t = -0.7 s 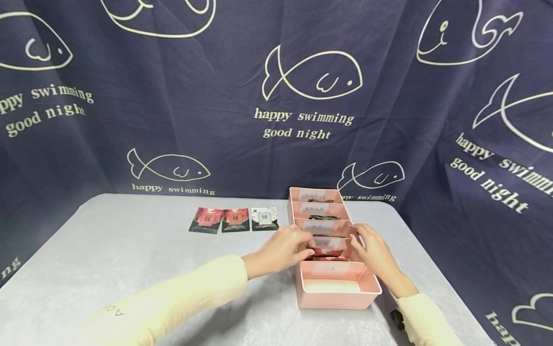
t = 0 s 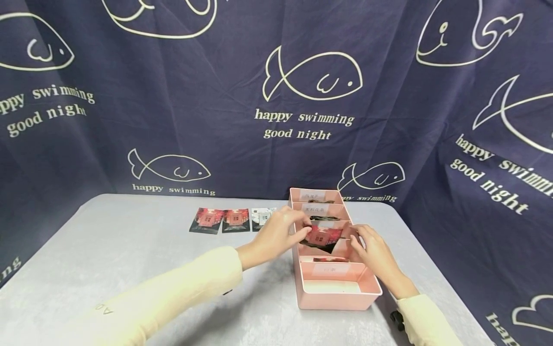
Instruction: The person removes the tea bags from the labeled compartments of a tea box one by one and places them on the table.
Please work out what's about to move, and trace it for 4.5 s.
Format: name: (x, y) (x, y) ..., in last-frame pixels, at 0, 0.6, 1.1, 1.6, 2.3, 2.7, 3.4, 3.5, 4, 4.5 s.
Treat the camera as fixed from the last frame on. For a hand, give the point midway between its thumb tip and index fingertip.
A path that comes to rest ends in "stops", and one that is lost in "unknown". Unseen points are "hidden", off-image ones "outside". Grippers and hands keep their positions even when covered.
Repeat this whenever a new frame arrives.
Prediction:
red and black tea bag: (322, 237) (289, 221) (249, 217) (210, 214) (180, 212) (175, 217) (176, 217) (176, 217) (179, 221) (181, 222)
left hand: (315, 229) (285, 211) (244, 207) (204, 201) (169, 200) (165, 204) (165, 203) (165, 203) (167, 202) (195, 206)

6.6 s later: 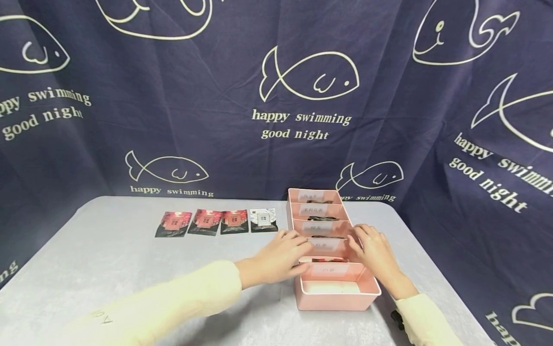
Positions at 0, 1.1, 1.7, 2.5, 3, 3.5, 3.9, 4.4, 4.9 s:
red and black tea bag: (327, 259) (328, 259) (327, 252) (305, 222) (275, 223) (267, 244) (267, 249) (266, 244) (266, 243)
left hand: (317, 259) (321, 263) (319, 247) (296, 212) (265, 216) (258, 236) (258, 240) (259, 234) (261, 235)

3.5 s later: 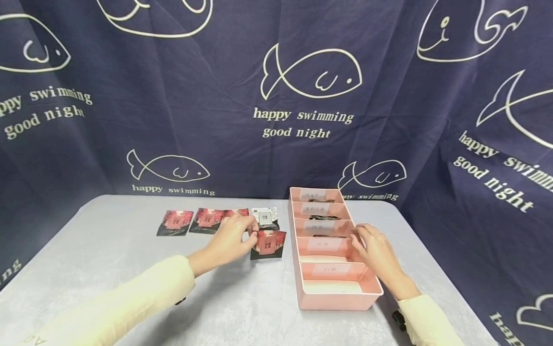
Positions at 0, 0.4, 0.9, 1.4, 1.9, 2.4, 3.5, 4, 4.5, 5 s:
left hand: (260, 235) (260, 239) (260, 233) (262, 234) (263, 233) (284, 227) (319, 236) (321, 239) (320, 239) (319, 235)

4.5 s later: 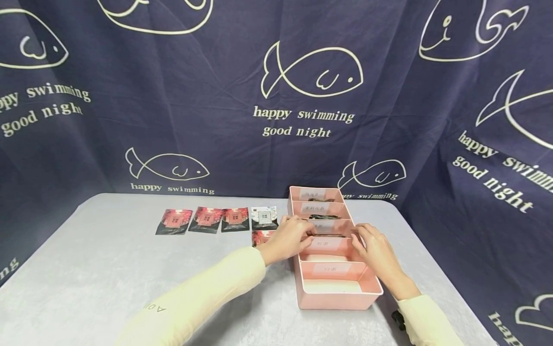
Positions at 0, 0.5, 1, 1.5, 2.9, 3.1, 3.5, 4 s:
green and black tea bag: (326, 235) (326, 234) (324, 229) (321, 216) (245, 231) (240, 237) (233, 244) (232, 245)
left hand: (320, 238) (319, 235) (314, 224) (314, 208) (237, 221) (232, 226) (225, 233) (224, 232)

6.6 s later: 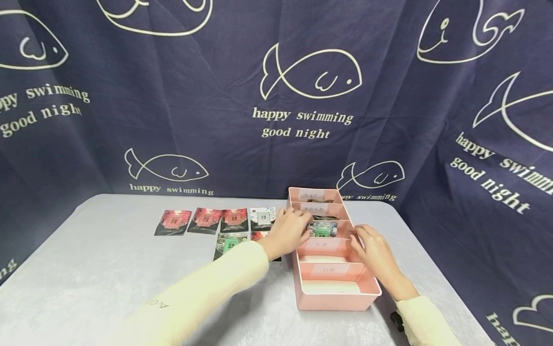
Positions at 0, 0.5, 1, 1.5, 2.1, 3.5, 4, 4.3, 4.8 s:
green and black tea bag: (323, 229) (324, 229) (324, 229) (326, 229) (326, 232) (323, 215) (292, 212) (267, 217) (223, 230)
left hand: (316, 226) (318, 228) (319, 229) (321, 228) (320, 227) (317, 204) (285, 201) (259, 206) (214, 218)

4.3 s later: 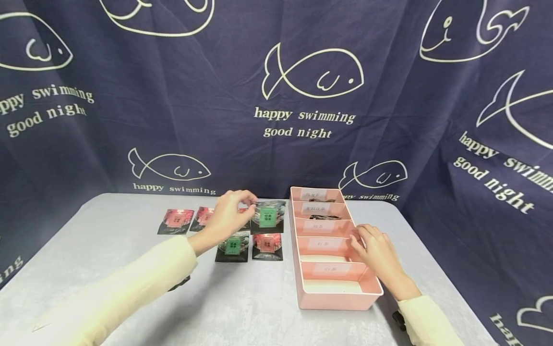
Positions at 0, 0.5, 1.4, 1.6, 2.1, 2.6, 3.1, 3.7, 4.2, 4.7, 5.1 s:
green and black tea bag: (268, 216) (224, 229) (197, 246) stops
left hand: (260, 205) (216, 217) (190, 232) (190, 233) (193, 232) (197, 228) (226, 224) (267, 223) (293, 220) (311, 215) (317, 215)

